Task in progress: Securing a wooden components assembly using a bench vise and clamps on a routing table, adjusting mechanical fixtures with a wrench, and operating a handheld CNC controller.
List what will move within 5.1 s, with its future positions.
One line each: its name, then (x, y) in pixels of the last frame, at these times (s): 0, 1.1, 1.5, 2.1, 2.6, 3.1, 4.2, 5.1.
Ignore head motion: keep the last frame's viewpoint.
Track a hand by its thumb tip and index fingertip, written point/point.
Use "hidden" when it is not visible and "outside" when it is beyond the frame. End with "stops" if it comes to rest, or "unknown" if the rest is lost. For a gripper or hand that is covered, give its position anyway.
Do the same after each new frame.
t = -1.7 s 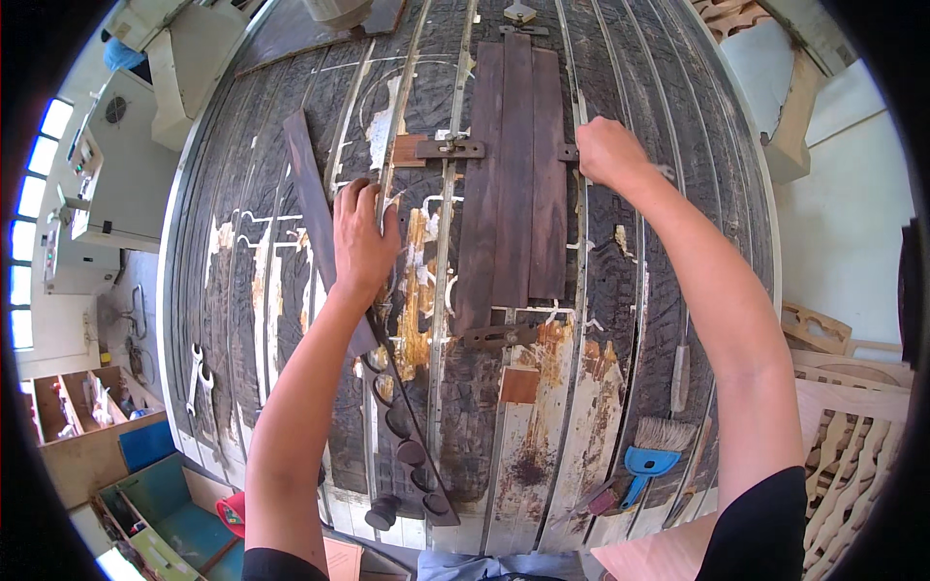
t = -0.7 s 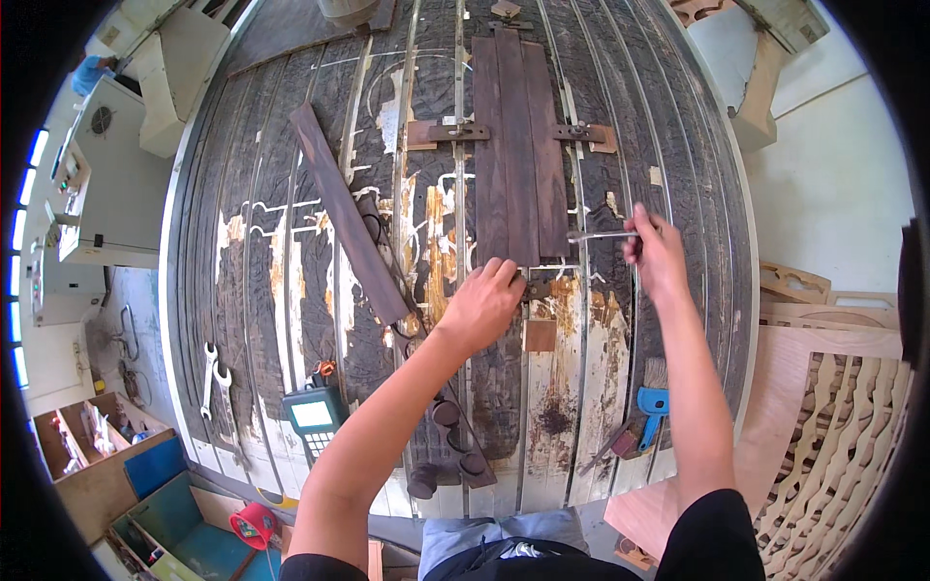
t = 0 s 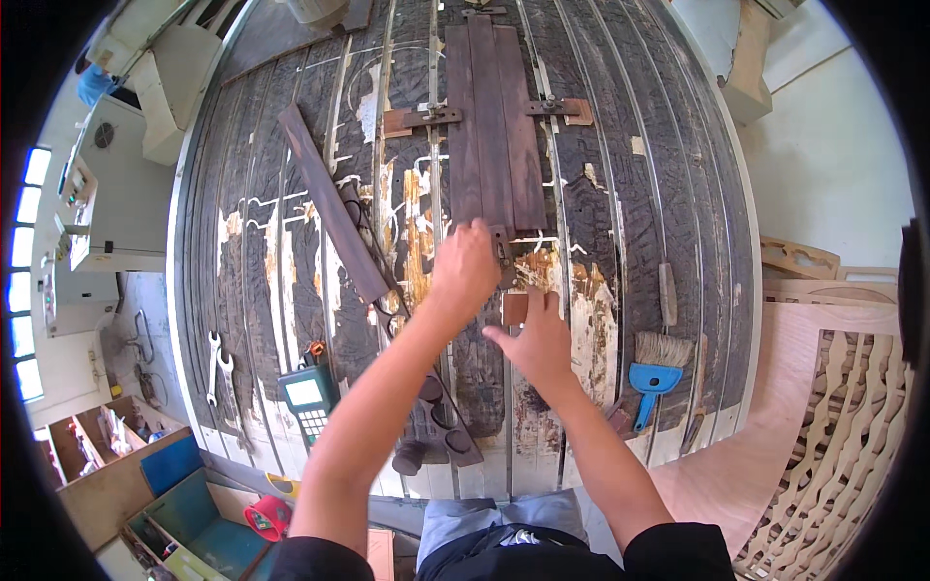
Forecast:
small steel combination wrench: hidden (511, 330) (498, 320) (527, 333) (538, 253) stops
left hand: (497, 260)/(499, 241) (514, 284)/(480, 286) (511, 283)/(471, 282) (500, 272)/(488, 252) (460, 230)/(467, 199) (479, 248)/(489, 215) (451, 232)/(473, 209) (467, 240)/(486, 219)
right hand: (495, 330)/(531, 293) (490, 332)/(522, 305) (480, 324)/(513, 293) (511, 331)/(535, 303) (529, 251)/(541, 241) (520, 248)/(536, 239) (530, 252)/(539, 239) (522, 248)/(540, 238)

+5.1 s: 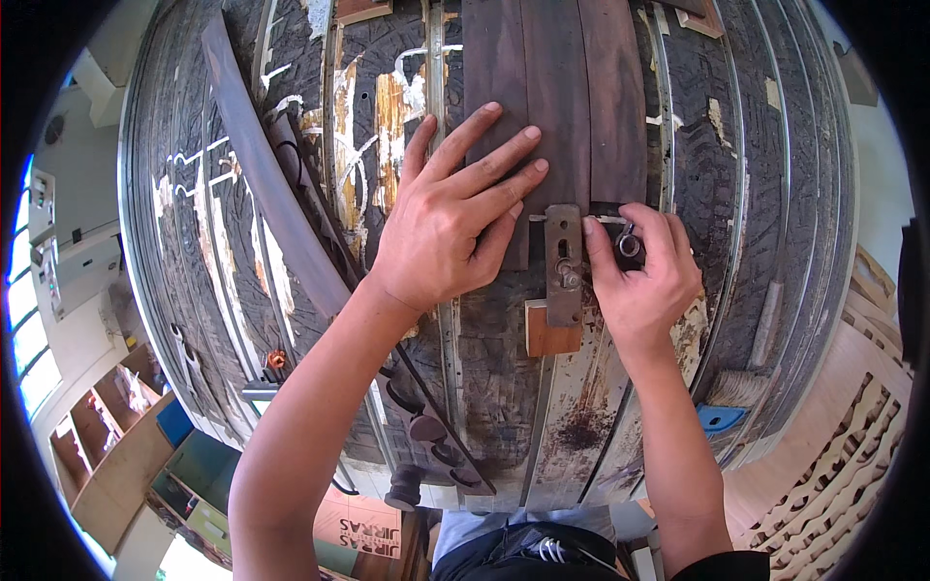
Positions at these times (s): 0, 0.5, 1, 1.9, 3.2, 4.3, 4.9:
small steel combination wrench: (629, 244) (625, 248) (620, 244) outside hidden hidden (595, 335)
reddish-brown square wooden block: (552, 330) (552, 330) (552, 330) (552, 330) (552, 330) (552, 330) (572, 328)
left hand: (500, 202)/(538, 168) (494, 205)/(532, 169) (489, 205)/(524, 166) (533, 238)/(540, 175) (525, 240)/(539, 183) (512, 219)/(555, 166) (516, 217)/(558, 165)
right hand: (594, 222)/(627, 212) (612, 237)/(626, 221) (609, 233)/(624, 220) outside outside (564, 314)/(594, 264) (573, 328)/(601, 286)

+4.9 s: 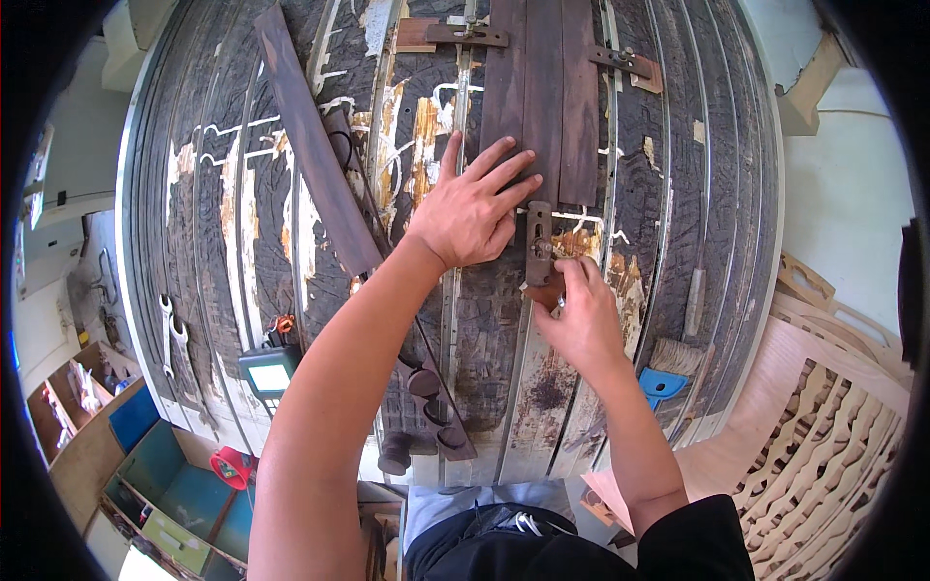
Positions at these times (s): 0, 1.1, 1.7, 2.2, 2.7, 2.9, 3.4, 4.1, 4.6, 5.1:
small steel combination wrench: (559, 304) (558, 304) (578, 300) (633, 257) (649, 253) (656, 251) (672, 247) (652, 98) (646, 81) (625, 3)
slotted metal clamp plate: (539, 244) (539, 241) (540, 240) (539, 234) (535, 222) (542, 237) stops
left hand: (504, 212)/(536, 177) (531, 257)/(535, 175) (531, 262)/(536, 176) (528, 264)/(535, 176) (506, 225)/(535, 179) (513, 217)/(540, 177) (521, 215)/(539, 173) (517, 224)/(522, 166) (538, 202)/(531, 153) outside
right hand: (542, 299)/(563, 266) (530, 294)/(561, 269) (549, 279)/(575, 244) (550, 258)/(556, 250) (533, 241)/(549, 246) (535, 235)/(548, 247) (664, 233)/(659, 235) (668, 110)/(663, 118) (660, 95)/(658, 109) (643, 17)/(640, 21)

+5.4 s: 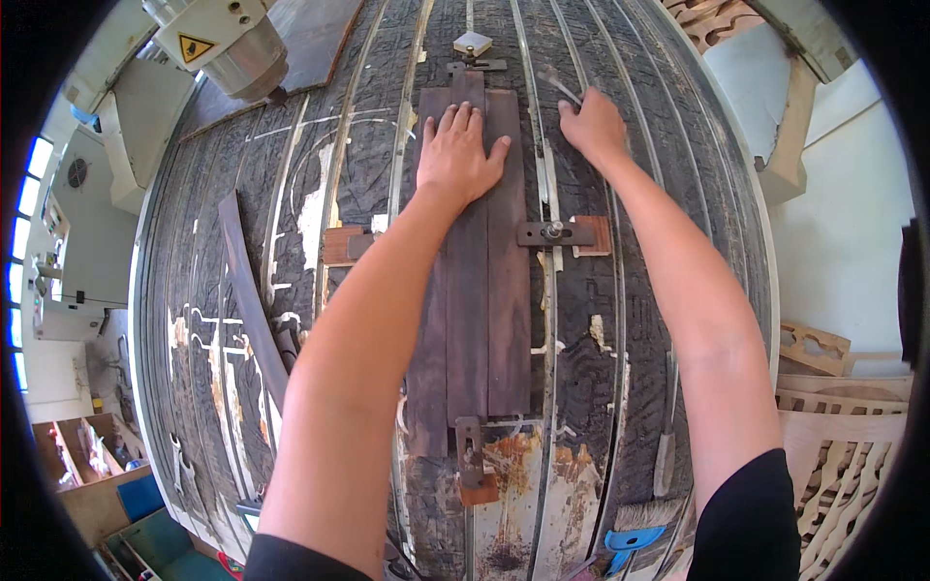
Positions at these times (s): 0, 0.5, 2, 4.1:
small steel combination wrench: (565, 92) (481, 44) (480, 60) (514, 78)
right hand: (569, 102)/(578, 106) (498, 58)/(490, 43) (500, 76)/(500, 65) (470, 57)/(487, 60)

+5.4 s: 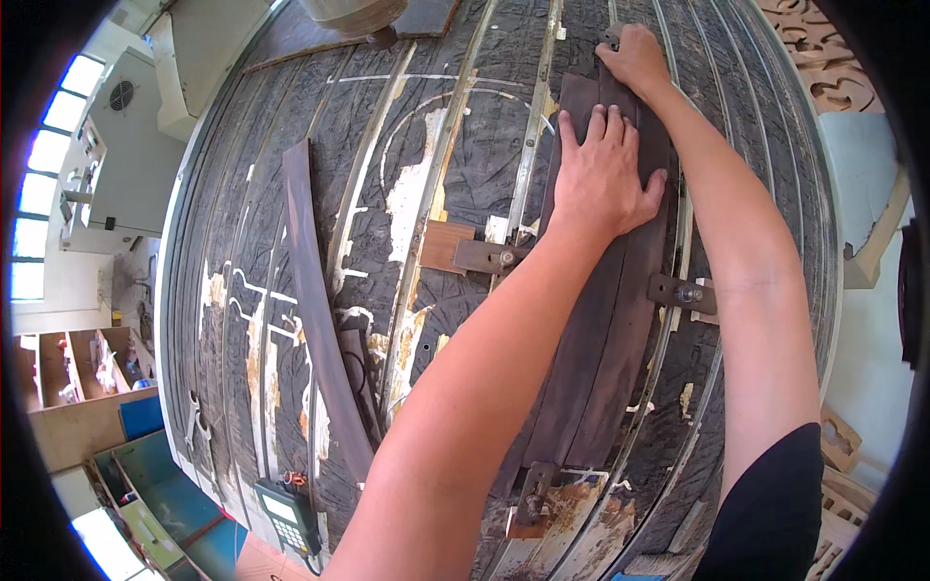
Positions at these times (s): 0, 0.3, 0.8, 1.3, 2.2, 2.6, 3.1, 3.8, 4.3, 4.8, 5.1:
right hand: (599, 42)/(616, 33) (592, 46)/(613, 40) (590, 46)/(613, 37) (619, 52)/(627, 51) (607, 60)/(617, 46) (604, 44)/(619, 37) (607, 43)/(604, 26) (608, 33)/(620, 34) (601, 42)/(631, 45) (597, 56)/(625, 52) (588, 51)/(623, 43)

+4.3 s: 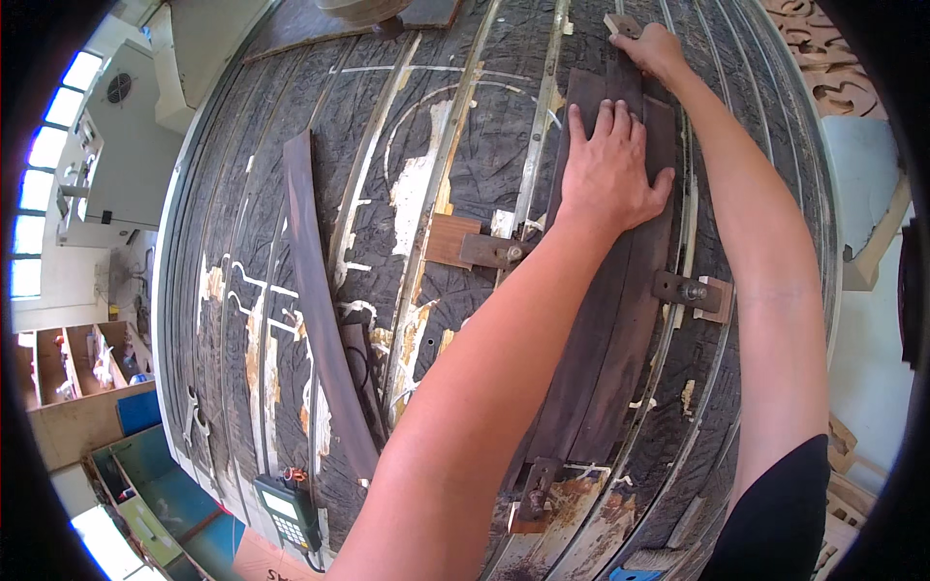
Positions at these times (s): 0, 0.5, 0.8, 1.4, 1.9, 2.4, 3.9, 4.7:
small steel combination wrench: hidden hidden hidden hidden (669, 78) (650, 55) (642, 58) hidden
right hand: (611, 39)/(640, 43) (606, 52)/(634, 50) (598, 48)/(632, 41) (610, 41)/(626, 32) (685, 95)/(682, 87) (669, 61)/(656, 52) (660, 75)/(664, 77) (629, 11)/(635, 9)

